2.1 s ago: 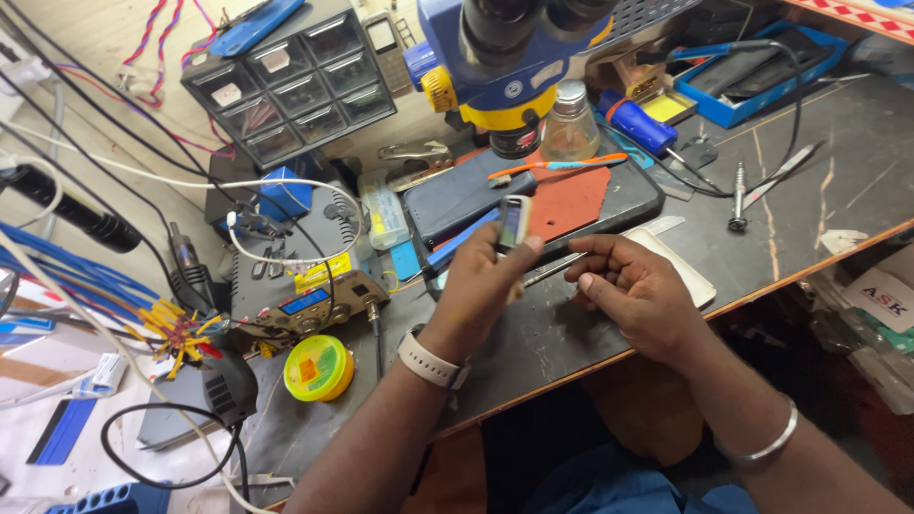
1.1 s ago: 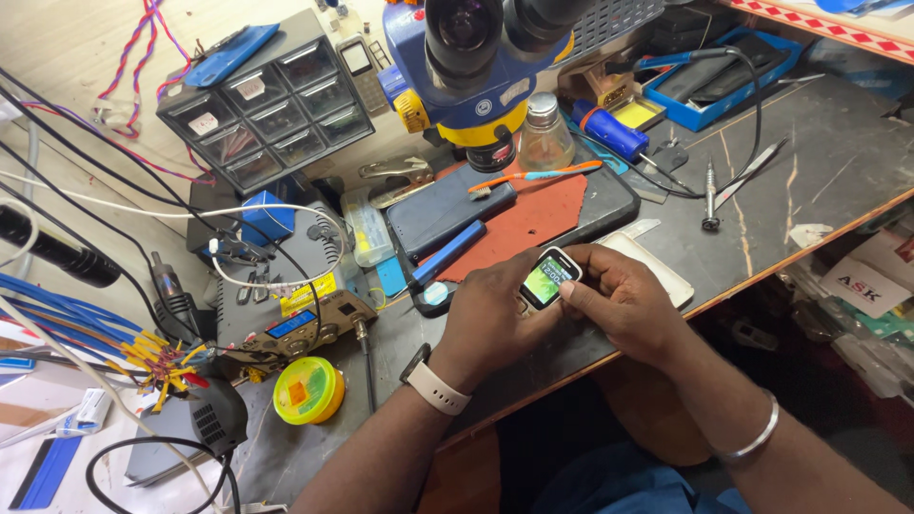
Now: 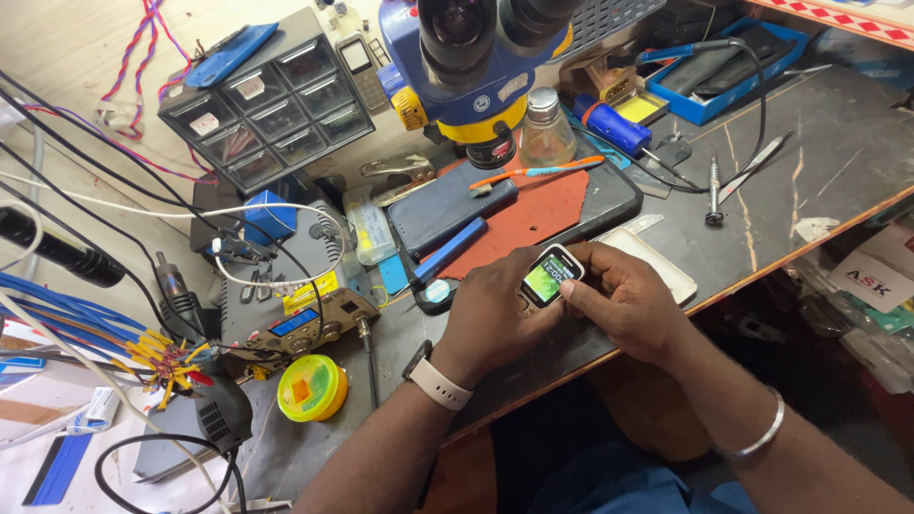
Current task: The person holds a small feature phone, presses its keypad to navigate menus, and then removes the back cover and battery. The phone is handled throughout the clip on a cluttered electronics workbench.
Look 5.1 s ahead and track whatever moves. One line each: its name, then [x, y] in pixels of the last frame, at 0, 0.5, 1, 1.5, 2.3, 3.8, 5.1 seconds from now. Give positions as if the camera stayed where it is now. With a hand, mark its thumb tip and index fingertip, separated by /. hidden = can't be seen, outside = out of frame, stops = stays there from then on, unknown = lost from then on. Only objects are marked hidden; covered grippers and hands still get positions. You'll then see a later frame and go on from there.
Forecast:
left hand: [561, 302]/[547, 255] [564, 302]/[545, 257] [568, 299]/[548, 251] [567, 305]/[548, 251] [540, 278]/[554, 260] [554, 306]/[552, 266] [546, 292]/[559, 269]

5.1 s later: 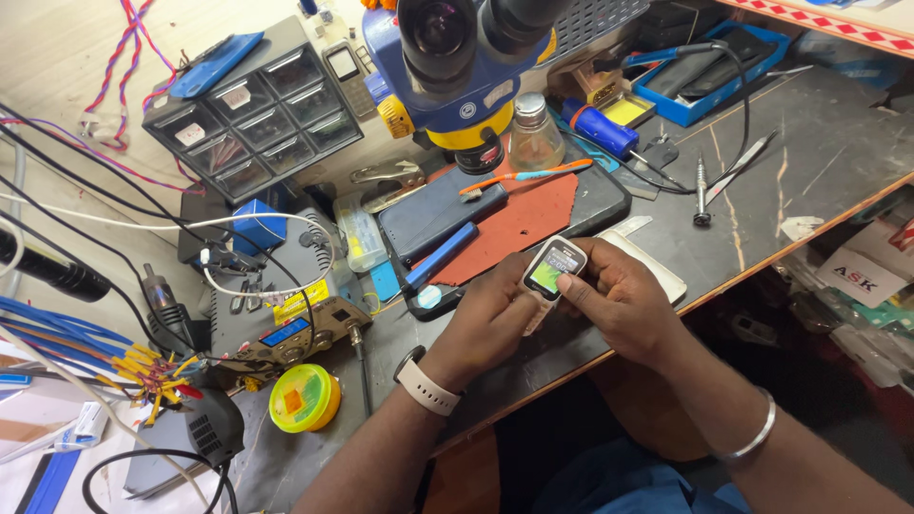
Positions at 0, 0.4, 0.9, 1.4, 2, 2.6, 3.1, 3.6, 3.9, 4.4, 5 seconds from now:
left hand: [536, 296]/[549, 273] [525, 297]/[552, 275] [543, 316]/[546, 272] [547, 315]/[546, 271] [556, 316]/[548, 263] [565, 316]/[546, 274] stops

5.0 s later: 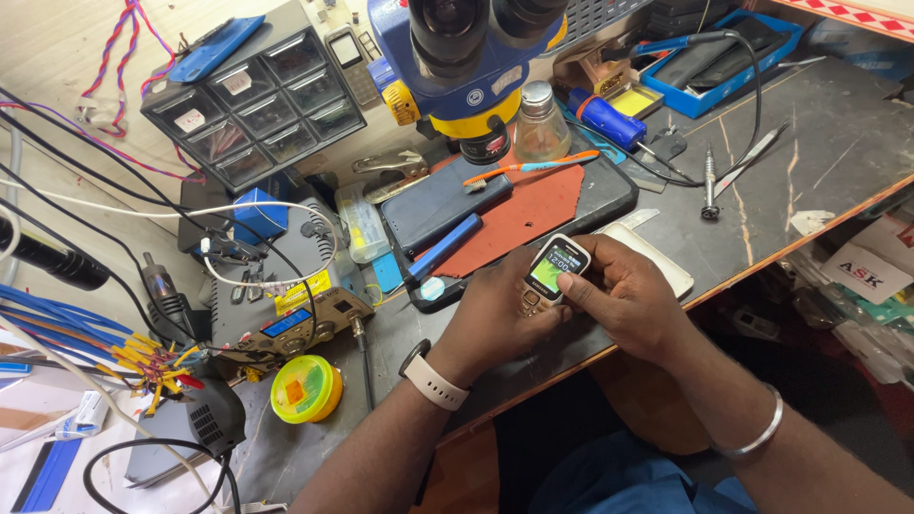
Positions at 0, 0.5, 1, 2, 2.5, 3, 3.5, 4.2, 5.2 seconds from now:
left hand: [569, 313]/[549, 262] [569, 312]/[548, 261] [570, 312]/[548, 263] [545, 286]/[559, 267] [557, 300]/[559, 264] [551, 310]/[555, 264] [558, 303]/[559, 258] stops

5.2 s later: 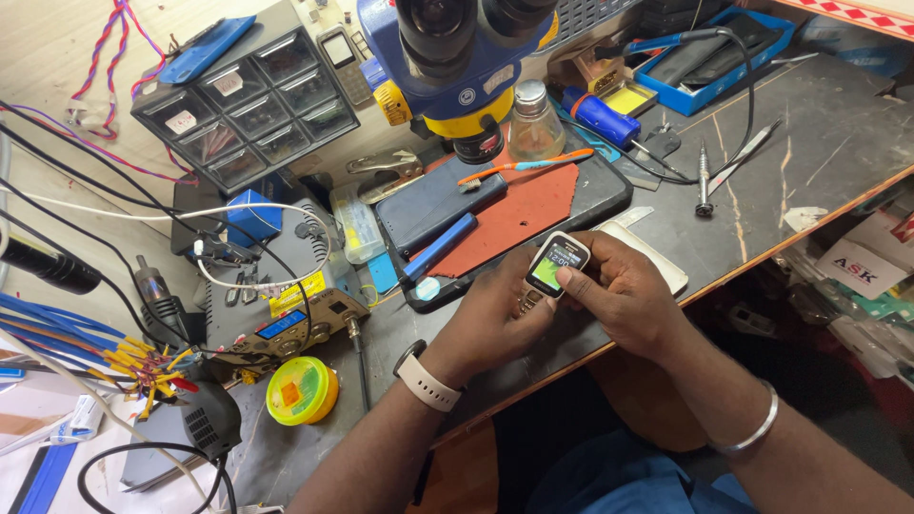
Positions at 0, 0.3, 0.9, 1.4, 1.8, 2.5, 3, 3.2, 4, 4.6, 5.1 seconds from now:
small white and yellow feature phone: [551, 274] [549, 276] [549, 276] [550, 275] [549, 281] [530, 265] [534, 265] [535, 269] [540, 262] [541, 262] [539, 251]
left hand: [550, 307]/[547, 263] [542, 309]/[544, 264] [565, 314]/[550, 259] [555, 308]/[552, 262] [569, 319]/[546, 255] [520, 257]/[546, 267] [544, 273]/[545, 241] [542, 283]/[541, 265] [548, 288]/[539, 244] [552, 293]/[530, 237] [530, 259]/[542, 284]
right hand: [562, 275]/[551, 251] [559, 277]/[549, 253] [560, 276]/[550, 252] [562, 270]/[551, 251] [563, 274]/[549, 251] [559, 291]/[545, 260] [556, 295]/[541, 272] [556, 297]/[542, 282] [566, 283]/[549, 267] [568, 279]/[555, 275] [565, 296]/[552, 264]

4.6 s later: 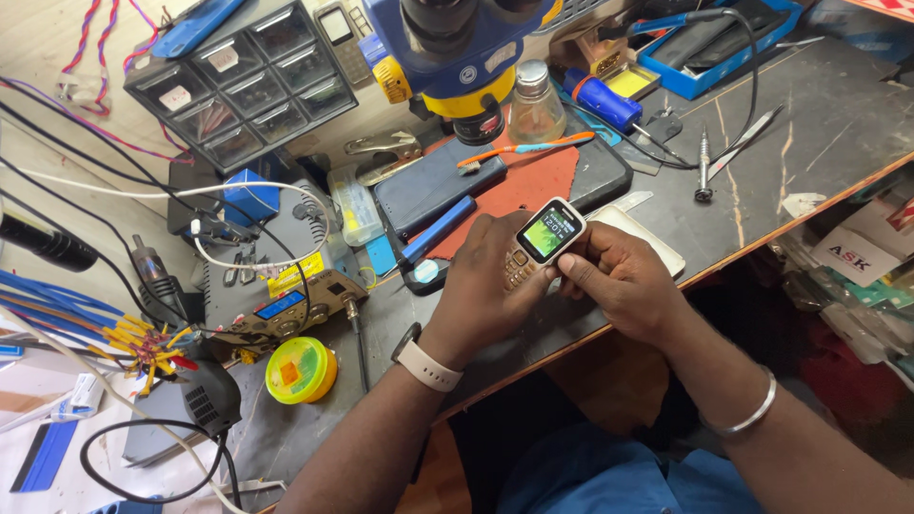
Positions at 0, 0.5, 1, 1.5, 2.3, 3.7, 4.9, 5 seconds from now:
small white and yellow feature phone: [540, 244] [537, 233] [544, 243] [545, 233] [543, 236] [511, 222] [511, 207] [515, 204]
thin metal pry blade: [634, 200] [634, 200] [634, 200] [634, 200] [634, 200] hidden [656, 184] [648, 177]
left hand: [550, 275]/[529, 219] [529, 241]/[540, 266] [550, 272]/[531, 205] [543, 258]/[536, 204] [528, 242]/[538, 259] [488, 211]/[533, 212] [510, 216]/[511, 221] [506, 219]/[519, 216]
right hand: [566, 261]/[553, 258] [563, 277]/[551, 246] [565, 292]/[553, 247] [565, 297]/[555, 244] [567, 277]/[570, 272] [646, 205]/[659, 191] [672, 197]/[675, 183] [665, 192]/[664, 188]

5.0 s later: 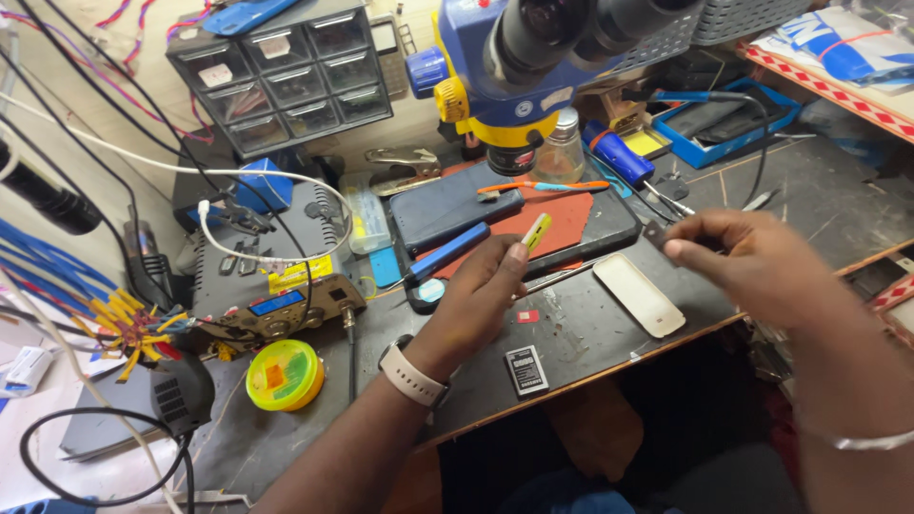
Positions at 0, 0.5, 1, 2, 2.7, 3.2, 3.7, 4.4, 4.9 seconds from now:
small white and yellow feature phone: [530, 241] [531, 276] [535, 281] [545, 285] [545, 295] [543, 291] [550, 292] [533, 292] [534, 291]
thin metal pry blade: [660, 237] [585, 266] [590, 267] [600, 280] [600, 292] [593, 281] [595, 287] [585, 281] [588, 280]
left hand: [522, 254]/[530, 254] [555, 303]/[543, 257] [562, 308]/[546, 253] [555, 319]/[551, 245] [557, 327]/[556, 253] [549, 290]/[546, 242] [554, 294]/[554, 248] [538, 289]/[540, 244] [542, 289]/[542, 238]
right hand: [671, 253]/[669, 249] [587, 272]/[584, 266] [586, 273]/[581, 271] [593, 285]/[590, 281] [594, 300]/[587, 288] [581, 291]/[578, 286] [591, 288]/[591, 290] [573, 289]/[565, 279] [575, 289]/[564, 286]

